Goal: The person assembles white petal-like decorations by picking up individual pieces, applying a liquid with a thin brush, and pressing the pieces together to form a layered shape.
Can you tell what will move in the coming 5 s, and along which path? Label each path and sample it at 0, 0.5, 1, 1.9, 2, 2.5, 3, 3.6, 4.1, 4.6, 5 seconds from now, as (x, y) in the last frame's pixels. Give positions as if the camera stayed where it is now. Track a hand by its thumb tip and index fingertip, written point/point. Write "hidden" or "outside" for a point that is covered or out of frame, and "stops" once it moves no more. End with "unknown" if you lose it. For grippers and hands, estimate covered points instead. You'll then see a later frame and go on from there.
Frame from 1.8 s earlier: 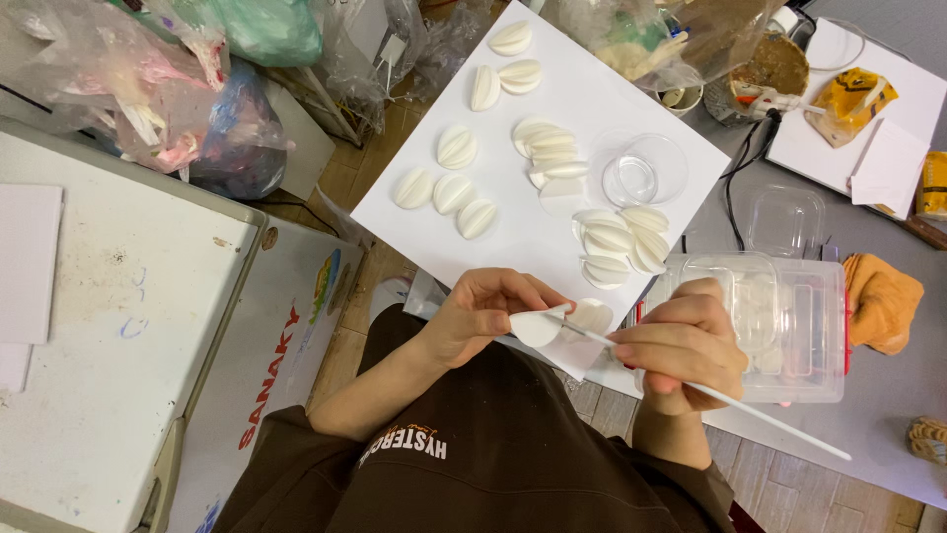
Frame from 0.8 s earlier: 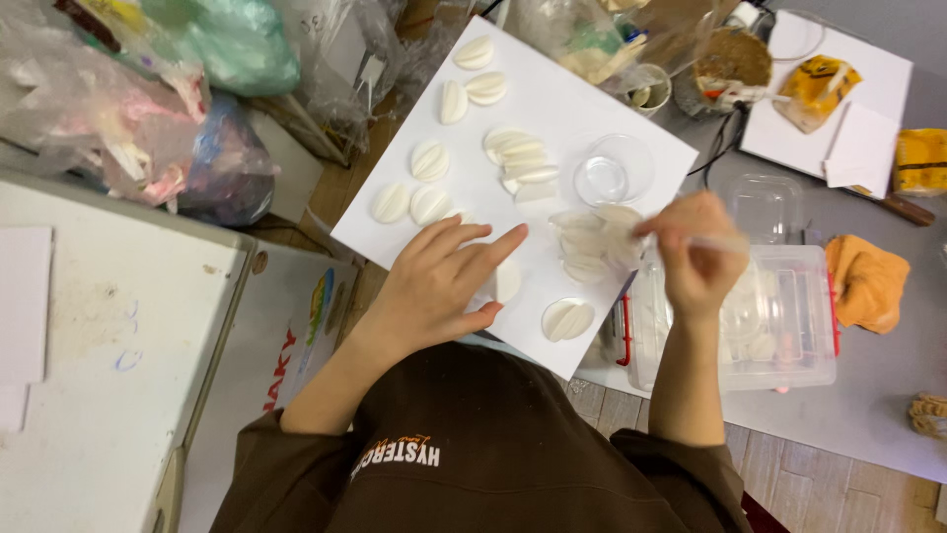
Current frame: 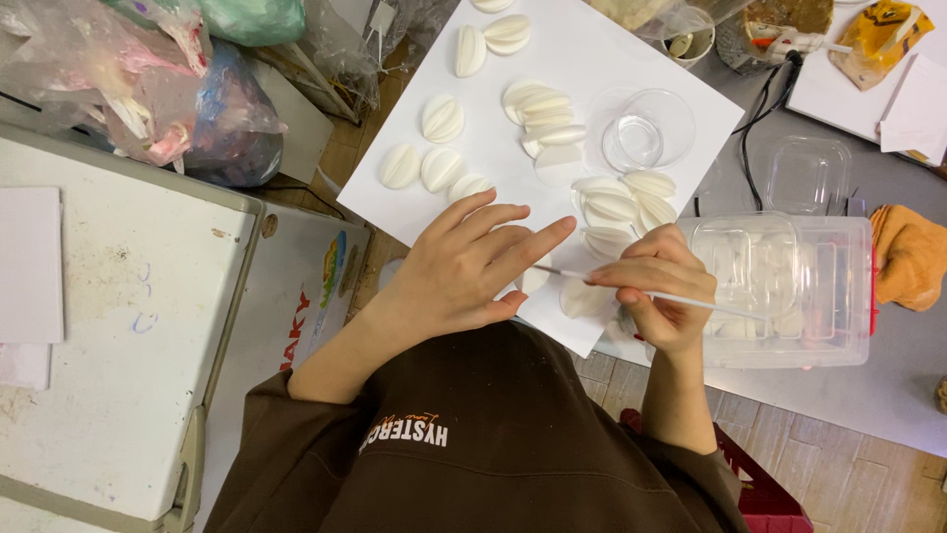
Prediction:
thin white brush: (651, 293) (654, 294) (622, 300) (690, 320) (687, 315) (657, 275) (666, 272) (669, 299) (663, 290) (652, 279) (653, 275)
white layered petal decoration: (534, 277) (533, 279) (597, 334) (628, 318) (633, 309) (586, 270) (593, 271) (583, 283) (562, 279) (571, 281) (534, 243)
white folded petal piece: (559, 161) (559, 161) (559, 161) (569, 175) (573, 195) (572, 264) (578, 265) hidden hidden hidden hidden
left hand: (522, 294)/(567, 219) (522, 293)/(568, 223) (569, 346)/(592, 317) (557, 170)/(556, 159) (552, 188)/(555, 176) (549, 270)/(547, 269) (553, 279)/(548, 279) (558, 283)/(553, 266) (552, 285)/(533, 259) (552, 293)/(563, 277) (526, 249)/(539, 231)
right hand: (609, 294)/(599, 274) (615, 294)/(602, 284) (606, 347)/(603, 314) (626, 321)/(658, 307) (624, 311)/(654, 297) (590, 272)/(608, 262) (593, 270)/(611, 261) (575, 288)/(599, 283) (563, 293)/(586, 279) (576, 282)/(593, 276) (615, 274)/(607, 261)

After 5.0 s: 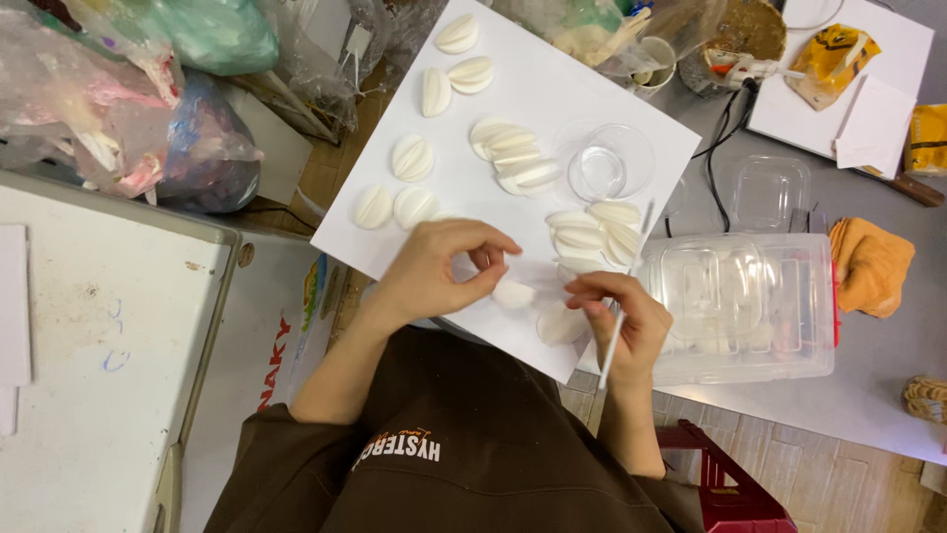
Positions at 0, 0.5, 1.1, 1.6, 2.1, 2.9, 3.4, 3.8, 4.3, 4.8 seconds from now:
thin white brush: (626, 293) (650, 301) (639, 296) (645, 307) (627, 284) (606, 320) (606, 310) (609, 350) (680, 137) (758, 308)
white folded petal piece: (530, 178) (530, 178) (549, 186) (568, 288) (559, 301) (552, 321) (535, 327) (528, 329) (460, 310) (468, 318)
left hand: (503, 272)/(515, 254) (525, 178)/(537, 159) (532, 181)/(536, 173) (552, 279)/(558, 264) (535, 282)/(572, 252) (535, 350)/(531, 339) (529, 351)/(518, 312) (507, 353)/(518, 309) (439, 323)/(457, 292) (451, 318)/(480, 302)
right hand: (589, 293)/(582, 281) (624, 304)/(606, 287) (609, 292)/(594, 287) (595, 303)/(609, 268) (579, 294)/(593, 284) (563, 324)/(576, 277) (561, 317)/(569, 300) (543, 380)/(541, 336) (653, 123)/(660, 132) (709, 301)/(674, 283)

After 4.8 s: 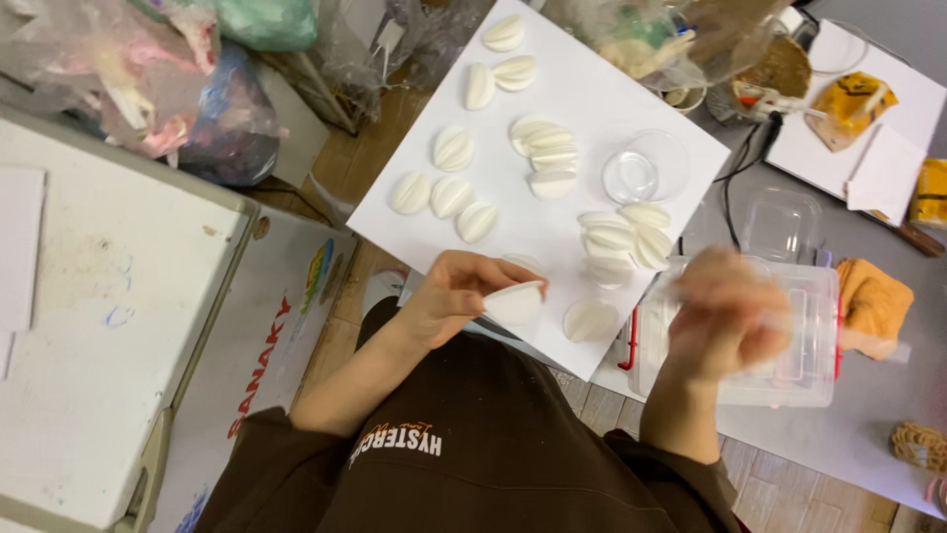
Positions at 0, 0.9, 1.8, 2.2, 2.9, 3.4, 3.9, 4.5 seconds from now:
thin white brush: (792, 326) (645, 394) (588, 289) (579, 300) (582, 337) (600, 315) (598, 322) (599, 302)
white layered petal decoration: (521, 266) (521, 266) (533, 290) (534, 295) (526, 327) (537, 316) (536, 327) (537, 309)
white folded petal piece: (513, 302) (520, 295) (506, 333) (502, 335) (522, 329) (536, 318) hidden hidden
left hand: (483, 304)/(510, 293) (491, 290)/(519, 279) (482, 344)/(503, 312) (475, 343)/(502, 312) (498, 342)/(516, 305) (516, 318)/(529, 301) (523, 325)/(539, 299) (519, 322)/(516, 312)
right hand: (745, 314)/(707, 295) (612, 381)/(600, 336) (543, 299)/(554, 292) (540, 315)/(548, 300) (539, 334)/(540, 326) (555, 308)/(559, 313) (550, 314)/(560, 322) (551, 311)/(564, 298)

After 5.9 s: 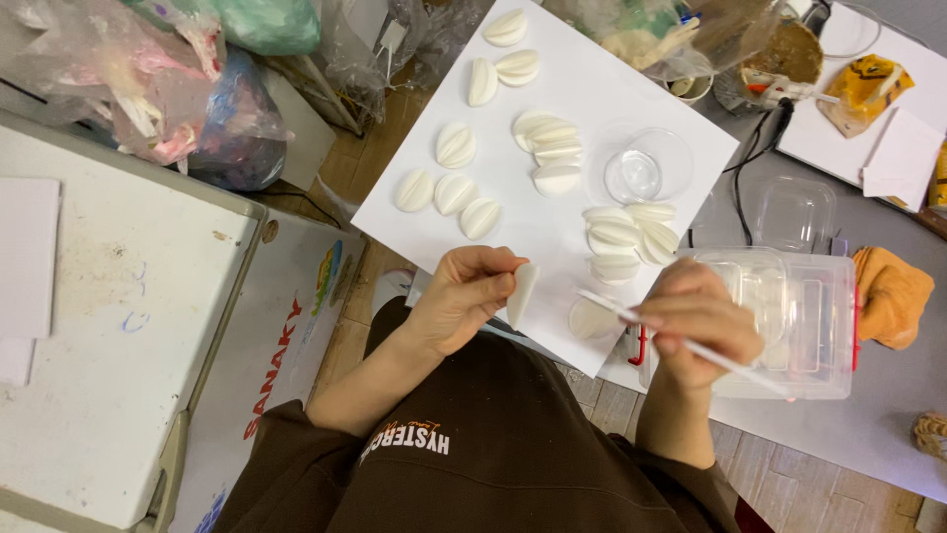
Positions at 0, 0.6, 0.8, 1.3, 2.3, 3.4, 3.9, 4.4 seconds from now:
thin white brush: (684, 342) (645, 352) (631, 375) (615, 316) (665, 304) (648, 296) stops
white layered petal decoration: (521, 293) (522, 306) (519, 301) (564, 349) (603, 284) (590, 266) (594, 266) (581, 274)
white folded petal piece: (556, 179) (556, 179) (556, 179) (556, 179) (570, 184) (584, 265) (590, 266) hidden
left hand: (505, 281)/(511, 265) (504, 292)/(511, 276) (504, 288)/(511, 271) (561, 334)/(561, 308) (561, 199)/(550, 195) (572, 265)/(566, 266) (577, 277)/(574, 271) (574, 261)/(567, 244)
right hand: (653, 336)/(646, 322) (611, 350)/(610, 331) (600, 375)/(594, 359) (564, 347)/(571, 322) (619, 289)/(630, 287) (598, 274)/(606, 270) (597, 272)/(606, 270) (592, 280)/(604, 274)

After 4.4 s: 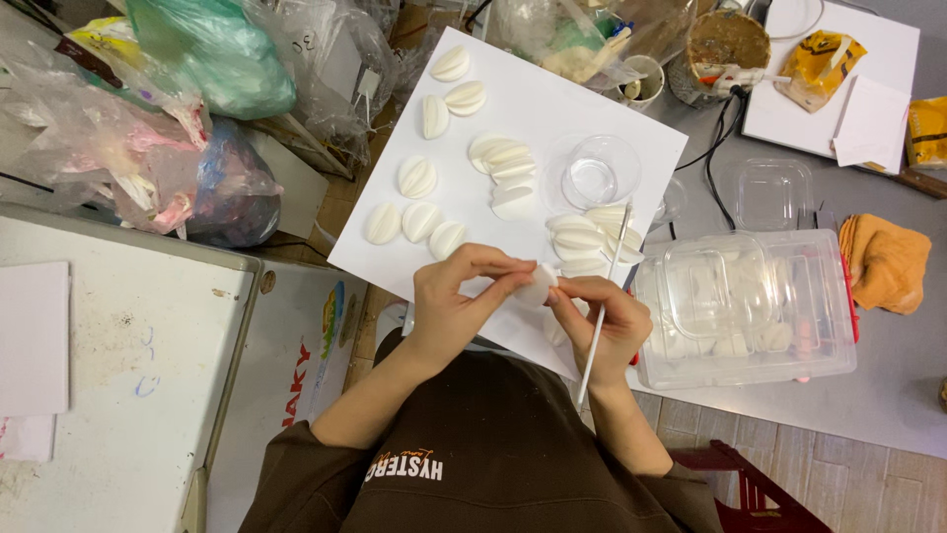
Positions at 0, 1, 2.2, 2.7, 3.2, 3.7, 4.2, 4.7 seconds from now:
thin white brush: (604, 303) (594, 297) (602, 305) (577, 316) (573, 319) (551, 326) (545, 333) (563, 323)
white layered petal decoration: (537, 286) (532, 304) (531, 307) (524, 310) (512, 317) (489, 327) (478, 318) (482, 277)
left hand: (524, 275)/(515, 260) (529, 314)/(535, 280) (532, 323)/(527, 268) (518, 348)/(497, 269) (510, 356)/(502, 282) (492, 353)/(483, 301) (495, 341)/(451, 290) (500, 308)/(462, 241)
right hand: (553, 290)/(563, 282) (541, 302)/(558, 297) (534, 321)/(562, 302) (529, 340)/(532, 286) (527, 344)/(533, 283) (501, 359)/(513, 269) (519, 359)/(529, 265) (539, 338)/(559, 255)

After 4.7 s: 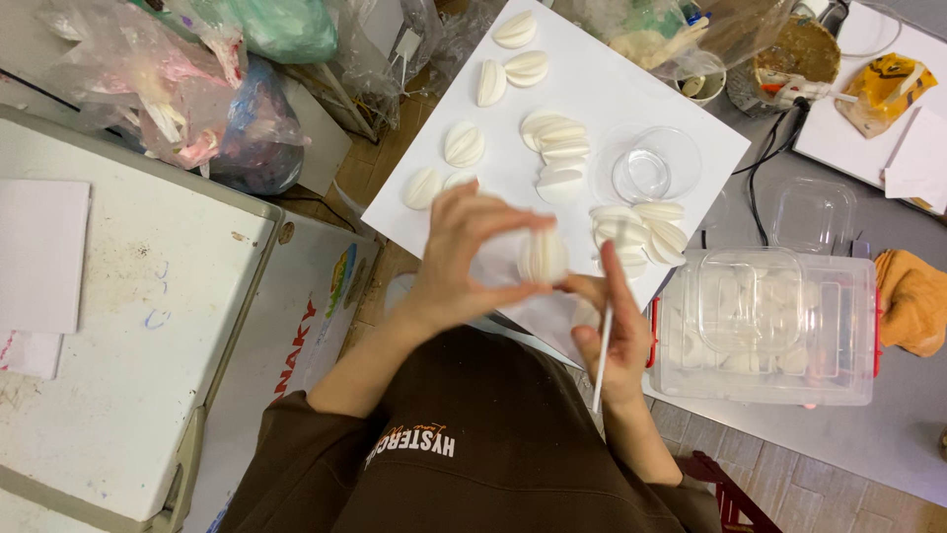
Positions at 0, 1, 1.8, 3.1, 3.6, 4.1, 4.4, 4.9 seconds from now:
thin white brush: (608, 317) (694, 325) (653, 283) (653, 309) (686, 332) (766, 242) (724, 160) (682, 362)
white layered petal decoration: (542, 256) hidden (518, 171) stops
white folded petal piece: (559, 185) (573, 209) (551, 242) (591, 295) (576, 305) (506, 283) (499, 284) (529, 288)
white folded petal piece: hidden hidden (582, 248) (561, 241) stops
left hand: (545, 291)/(523, 216) (564, 204)/(556, 195) (545, 233)/(551, 217) (582, 344)/(582, 328) (560, 331)/(560, 285) (481, 298)/(504, 268) (474, 297)/(497, 271) (494, 284)/(530, 271)
right hand: (583, 328)/(613, 247) (664, 310)/(662, 287) (601, 268)/(615, 245) (599, 302)/(619, 283) (596, 335)/(625, 311) (714, 211)/(709, 188) (688, 149)/(684, 163) (649, 376)/(609, 327)

